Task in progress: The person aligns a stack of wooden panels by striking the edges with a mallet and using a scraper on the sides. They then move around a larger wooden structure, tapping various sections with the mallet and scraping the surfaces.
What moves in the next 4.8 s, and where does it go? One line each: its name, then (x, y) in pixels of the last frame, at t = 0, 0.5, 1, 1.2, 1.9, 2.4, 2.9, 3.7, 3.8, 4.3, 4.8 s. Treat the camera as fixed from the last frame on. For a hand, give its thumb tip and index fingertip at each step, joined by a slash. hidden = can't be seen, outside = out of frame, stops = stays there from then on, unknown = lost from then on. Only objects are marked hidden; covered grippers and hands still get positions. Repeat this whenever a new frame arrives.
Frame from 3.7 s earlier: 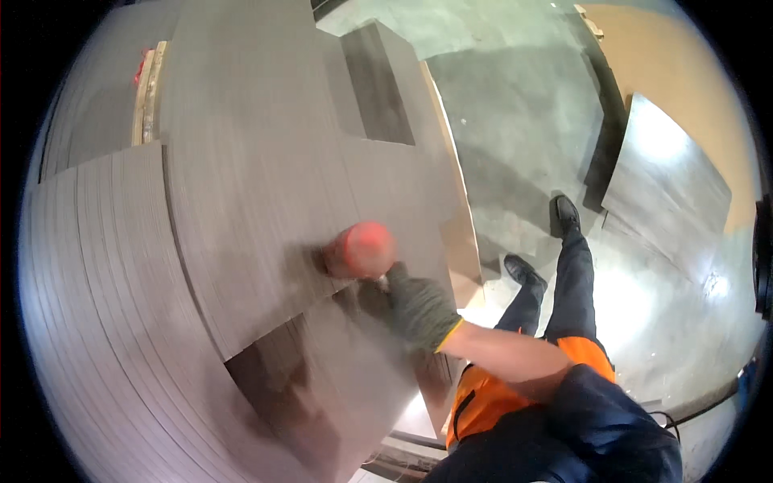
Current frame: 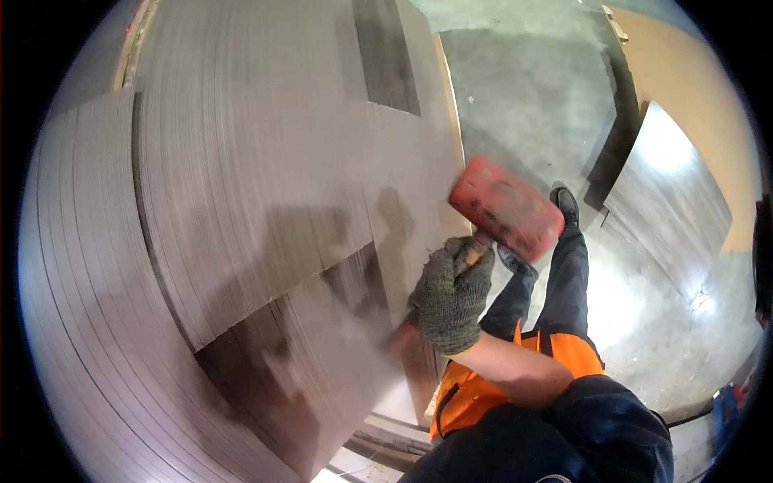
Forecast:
red rubber mallet: (505, 209) (467, 221) (323, 263) (444, 232) (346, 242) (537, 173) (473, 276) (356, 324) (319, 256) (361, 313) (329, 242)
right hand: (429, 257)/(440, 259) (399, 281)/(407, 265) (346, 322)/(347, 308) (359, 313)/(363, 316) (386, 307)/(380, 289) (601, 227)/(590, 199) (543, 289)/(538, 262) (388, 299)/(388, 284) (373, 266)/(371, 251) (396, 295)/(393, 280) (382, 257)/(380, 240)

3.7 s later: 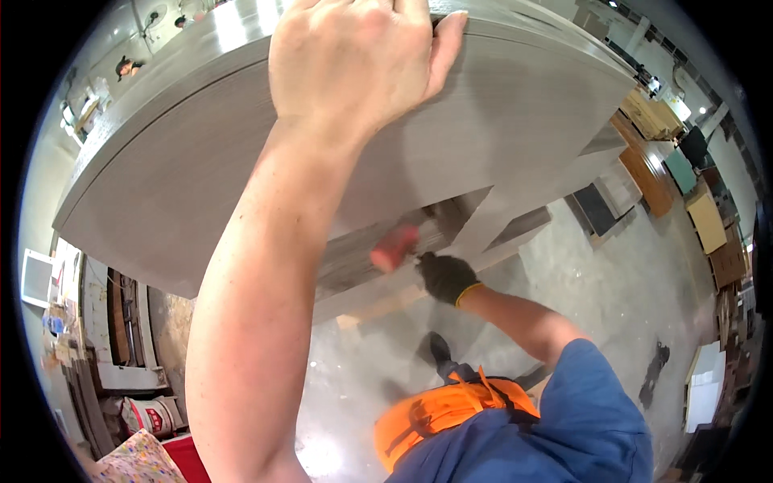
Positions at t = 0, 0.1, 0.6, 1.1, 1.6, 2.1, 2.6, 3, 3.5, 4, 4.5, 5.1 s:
red rubber mallet: (395, 248) (442, 218) (405, 250) (446, 223) (410, 242) (445, 230) (396, 253) (398, 258) (439, 239) (411, 248) (430, 240) (443, 264)
right hand: (435, 267)/(436, 264) (447, 254)/(449, 250) (437, 271)/(439, 266) (446, 257)/(450, 253) (442, 262)/(444, 253) (449, 262)/(453, 259) (433, 271)/(434, 261) (434, 272)/(439, 269) (446, 263)/(451, 264) (437, 271)/(438, 264) (441, 268)/(441, 260) (441, 296)/(444, 304)

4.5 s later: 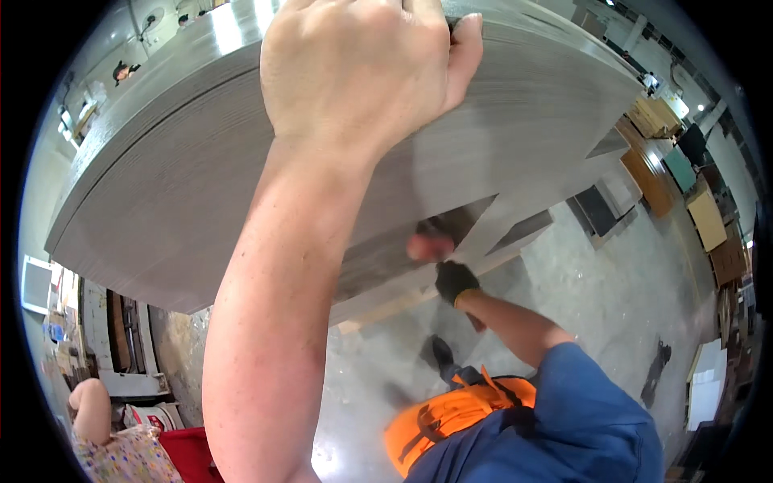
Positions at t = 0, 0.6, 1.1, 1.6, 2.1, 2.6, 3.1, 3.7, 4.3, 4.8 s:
red rubber mallet: (430, 248) (445, 275) (528, 256) (494, 235) (490, 234) (491, 254) (519, 275) (479, 248) (469, 269) (466, 302)
left hand: (460, 17)/(409, 21) (459, 31)/(404, 21) (432, 35)/(404, 8) (384, 29)/(363, 5) (372, 33)/(344, 5) (383, 39)/(337, 8) (378, 36)/(335, 2) (385, 36)/outside (353, 27)/outside (365, 26)/outside
right hand: (442, 277)/(441, 268) (443, 308)/(445, 315) (480, 258)/(475, 263) (465, 246)/(470, 252) (460, 253)/(469, 258) (454, 264)/(459, 270) (477, 268)/(478, 272) (451, 262)/(463, 266) (438, 274)/(441, 283) (424, 279)/(426, 287)

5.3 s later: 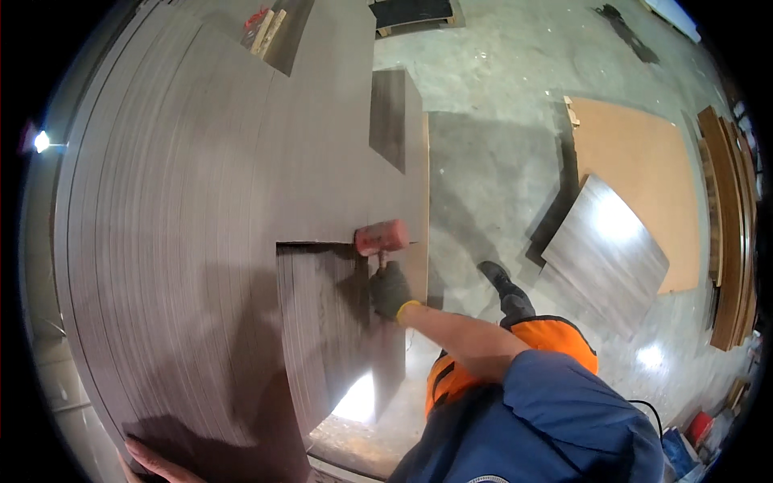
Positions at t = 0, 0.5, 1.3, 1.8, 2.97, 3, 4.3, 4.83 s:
red rubber mallet: (382, 238) (436, 227) (402, 221) (405, 195) (391, 172) (383, 174) (414, 216) (468, 149)
left hand: (126, 437)/(131, 455) (131, 441)/(124, 454) (119, 430)/(108, 442) (116, 435)/(110, 446) (122, 430)/(117, 442) (119, 426)/(114, 438) (124, 431)/(119, 441) (136, 445)/(124, 445)
right hand: (377, 284)/(380, 279) (387, 288)/(393, 285) (405, 268)/(411, 271) (397, 257)/(404, 256) (361, 244)/(368, 236) (357, 246)/(363, 239) (421, 260)/(423, 258) (477, 199)/(478, 198)

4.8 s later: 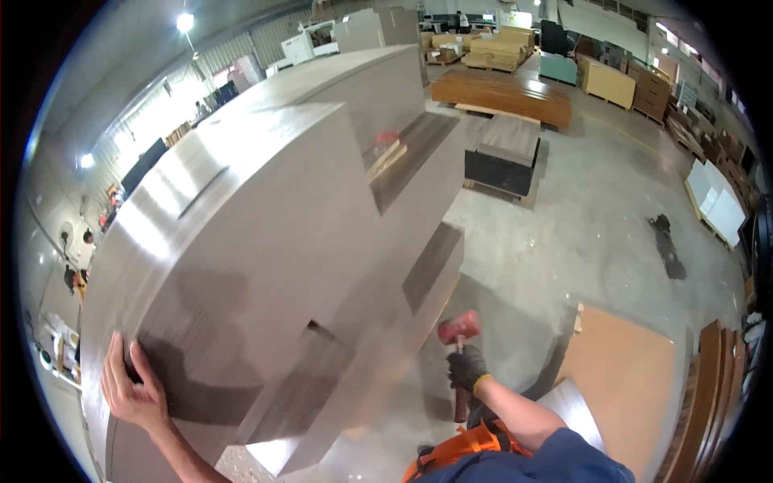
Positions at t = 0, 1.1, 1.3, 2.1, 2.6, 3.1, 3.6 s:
red rubber mallet: (459, 327) (404, 265) (398, 319) hidden hidden hidden hidden
wooden block with red strap: (385, 158) (385, 158) (385, 158) (367, 171) (409, 168) (381, 351) (446, 428)
left hand: (127, 346)/(115, 336) (419, 289)/(421, 270) (394, 314)/(387, 296) (404, 292)/(387, 298) (404, 319)/(392, 322) (411, 379)/(401, 388) (447, 428)/(444, 426)
right hand: (446, 365)/(448, 365) (447, 263)/(428, 249) (410, 167)/(403, 151) (387, 189)/(362, 165) (442, 209)/(422, 178) (432, 341)/(392, 310) (462, 378)/(434, 367)

